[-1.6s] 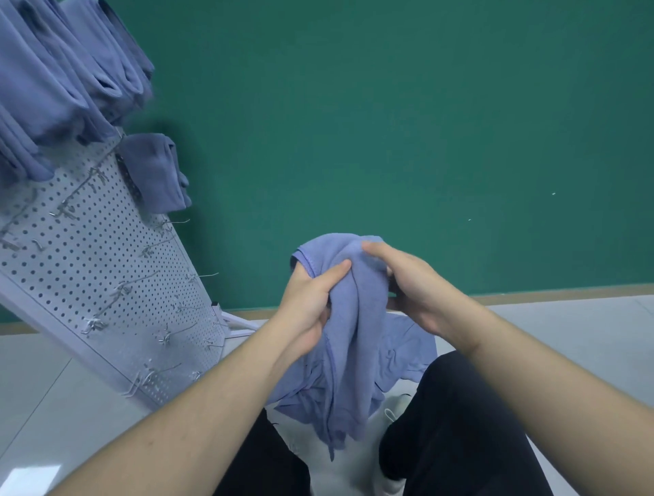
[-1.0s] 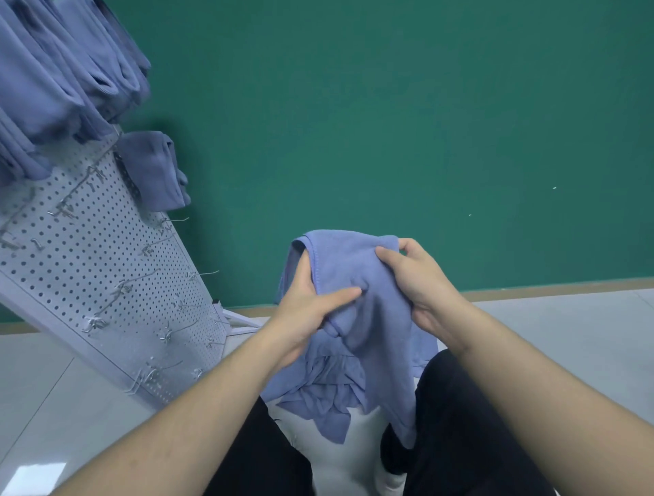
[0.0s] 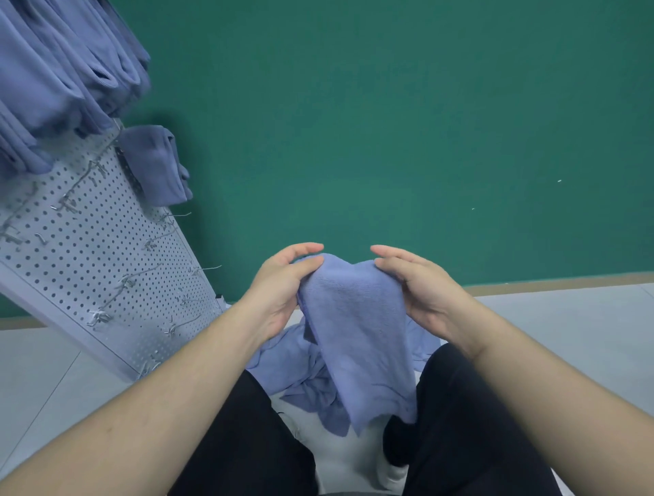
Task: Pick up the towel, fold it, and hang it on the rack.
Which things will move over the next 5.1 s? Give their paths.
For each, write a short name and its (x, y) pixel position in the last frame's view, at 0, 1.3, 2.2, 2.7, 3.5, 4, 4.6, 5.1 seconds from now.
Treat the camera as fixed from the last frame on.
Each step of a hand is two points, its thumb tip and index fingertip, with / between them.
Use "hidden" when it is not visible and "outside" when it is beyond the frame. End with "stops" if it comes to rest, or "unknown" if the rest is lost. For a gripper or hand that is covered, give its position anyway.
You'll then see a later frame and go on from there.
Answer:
blue-purple towel: (360, 332) (368, 323) (361, 324) (360, 301) (351, 300) (340, 288) (339, 281) (350, 295)
left hand: (323, 261)/(325, 251) (344, 289)/(349, 271) (325, 286)/(336, 274) (332, 244)/(317, 253) (339, 230)/(324, 242) (333, 226)/(341, 231) (323, 230)/(342, 221) (339, 222)/(345, 224)
right hand: (375, 263)/(367, 251) (383, 281)/(383, 274) (397, 275)/(387, 274) (389, 218)/(391, 238) (348, 231)/(365, 239) (360, 247)/(337, 230) (347, 250)/(367, 236) (348, 232)/(342, 225)

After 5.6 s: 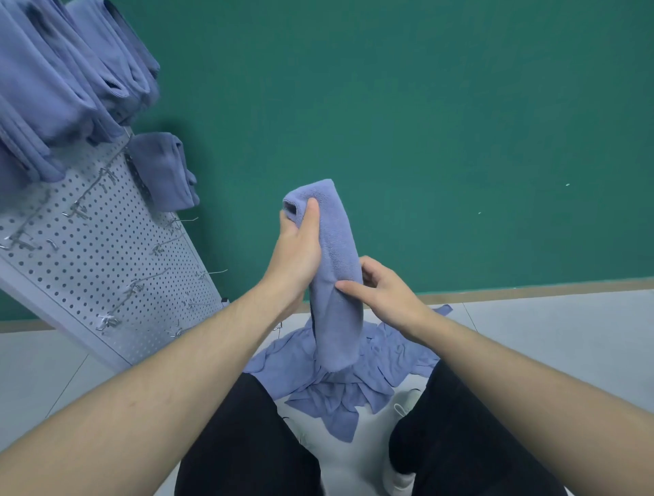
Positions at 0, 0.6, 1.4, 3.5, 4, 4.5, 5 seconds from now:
blue-purple towel: (333, 274) (303, 282) (285, 271) (173, 206) (179, 209) (179, 208) (174, 210)
left hand: (308, 196)/(313, 199) (233, 239)/(243, 244) (258, 231)/(252, 223) (111, 156)/(108, 160) (114, 156)/(97, 157) (140, 174)/(111, 160) (155, 190)/(113, 159)
right hand: (337, 281)/(340, 277) (299, 271)/(310, 275) (247, 230)/(245, 220) (148, 129)/(137, 123) (153, 133)/(141, 143) (149, 139)/(148, 163) (142, 171)/(152, 169)

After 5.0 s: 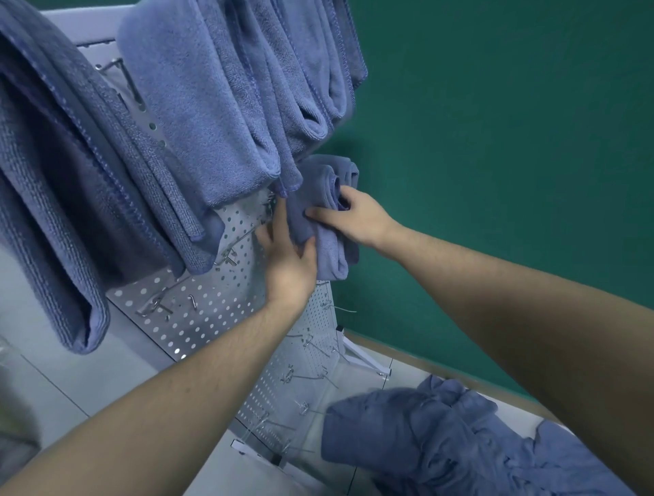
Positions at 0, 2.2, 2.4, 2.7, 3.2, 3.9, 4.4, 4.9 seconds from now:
blue-purple towel: (319, 220) hidden hidden hidden (311, 199) stops
blue-purple towel: hidden (444, 434) (444, 431) (452, 434) (474, 454) outside outside outside
right hand: (307, 212)/(317, 206) (467, 452)/(464, 455) (464, 443)/(460, 444) (474, 422)/(474, 394) (491, 425)/(511, 429) (625, 461)/(622, 459) outside unknown

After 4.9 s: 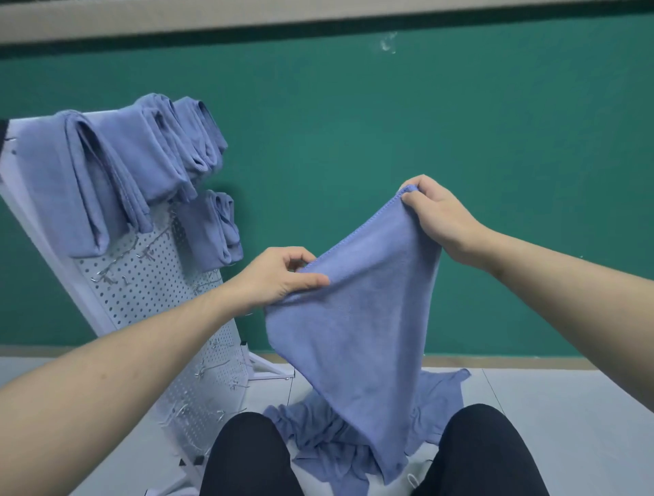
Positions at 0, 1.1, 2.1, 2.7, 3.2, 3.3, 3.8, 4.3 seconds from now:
blue-purple towel: (363, 322) (357, 325) (354, 380) (369, 395) (361, 399) (359, 395) (371, 390) (370, 382)
left hand: (333, 278)/(321, 278) (288, 260)/(293, 264) (350, 289)/(353, 284) (360, 297)/(375, 294) (353, 310)/(369, 306) (355, 311)/(369, 314) (361, 316)/(374, 314) (353, 306)/(365, 303)
right hand: (406, 193)/(397, 198) (425, 255)/(427, 249) (356, 288)/(368, 293) (361, 287)/(363, 296) (364, 317)/(352, 307) (369, 322)/(366, 303) (373, 323)/(388, 321) (389, 338)/(413, 345)

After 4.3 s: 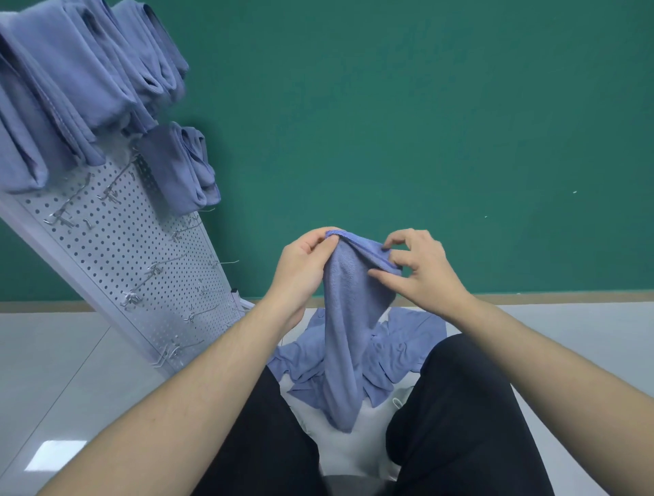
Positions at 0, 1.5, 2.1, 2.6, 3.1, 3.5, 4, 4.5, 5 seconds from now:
blue-purple towel: (352, 315) (369, 290) (347, 322) (346, 324) (369, 327) (354, 336) (360, 342) (359, 322) (349, 328)
left hand: (334, 241)/(346, 237) (329, 263)/(303, 224) (351, 277)/(329, 231) (333, 271)/(309, 225) (343, 293)/(343, 276) (356, 295)/(355, 257) (346, 283)/(341, 247) (350, 292)/(349, 257) (330, 273)/(329, 254)
right hand: (371, 272)/(397, 278) (367, 215)/(350, 231) (363, 234)/(372, 240) (371, 260)/(377, 272) (380, 254)/(364, 241) (371, 253)/(360, 253) (375, 272)/(356, 266) (381, 247)/(376, 244) (371, 271)/(359, 266)

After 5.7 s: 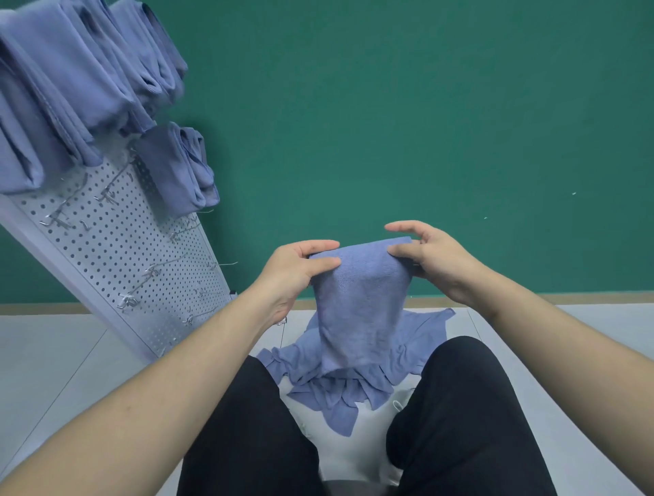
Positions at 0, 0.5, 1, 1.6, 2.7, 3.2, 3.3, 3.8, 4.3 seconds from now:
blue-purple towel: (360, 302) (359, 312) (358, 314) (360, 327) (359, 321) (347, 310) (348, 309) (344, 292) (322, 273)
left hand: (339, 263)/(339, 247) (338, 276)/(346, 262) (338, 268)/(337, 272) (332, 282)/(335, 282) (348, 267)/(336, 265) (333, 246)/(330, 264) (342, 249)/(336, 259) (322, 254)/(338, 254) (276, 254)/(280, 239)
right hand: (388, 250)/(382, 232) (380, 271)/(376, 261) (389, 271)/(387, 273) (391, 274)/(393, 282) (363, 255)/(382, 257) (358, 243)/(344, 263) (367, 252)/(341, 250) (346, 277)/(361, 249) (336, 282)/(337, 279)

